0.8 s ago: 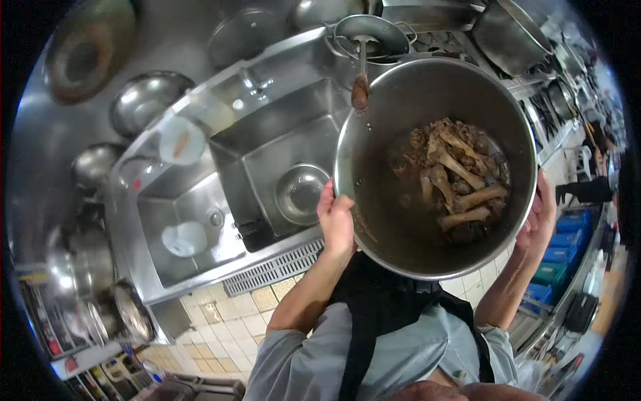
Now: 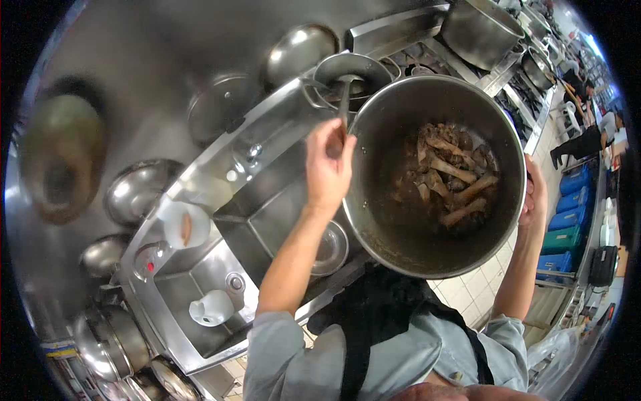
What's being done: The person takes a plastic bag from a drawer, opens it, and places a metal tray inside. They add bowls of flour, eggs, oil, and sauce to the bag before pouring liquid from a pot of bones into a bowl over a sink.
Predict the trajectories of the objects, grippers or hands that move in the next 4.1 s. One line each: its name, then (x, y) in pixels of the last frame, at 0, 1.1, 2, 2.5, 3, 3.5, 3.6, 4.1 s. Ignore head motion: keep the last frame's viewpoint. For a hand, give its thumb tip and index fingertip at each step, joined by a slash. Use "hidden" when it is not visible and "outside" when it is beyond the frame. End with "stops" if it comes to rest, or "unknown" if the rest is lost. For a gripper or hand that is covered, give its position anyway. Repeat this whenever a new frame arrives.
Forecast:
large steel stockpot with bones: (435, 176) (431, 176) (366, 190) (337, 200) (328, 205) (322, 209) (321, 211) (315, 212)
round metal strainer bowl: (324, 248) (320, 246) (303, 211) (306, 218) (306, 222) stops
metal ladle with wooden handle: (345, 108) (277, 107) stops
left hand: (343, 136)/(324, 119) (298, 256)/(288, 256) (300, 243)/(289, 229) (304, 249)/(290, 230) (304, 251)/(287, 233) stops
right hand: (529, 157)/(523, 167) (528, 152)/(519, 142) (462, 140)/(455, 153) (408, 151)/(405, 166) (382, 158)/(380, 173) (366, 169)/(367, 183) (362, 172)/(363, 185) (349, 174)/(353, 188)

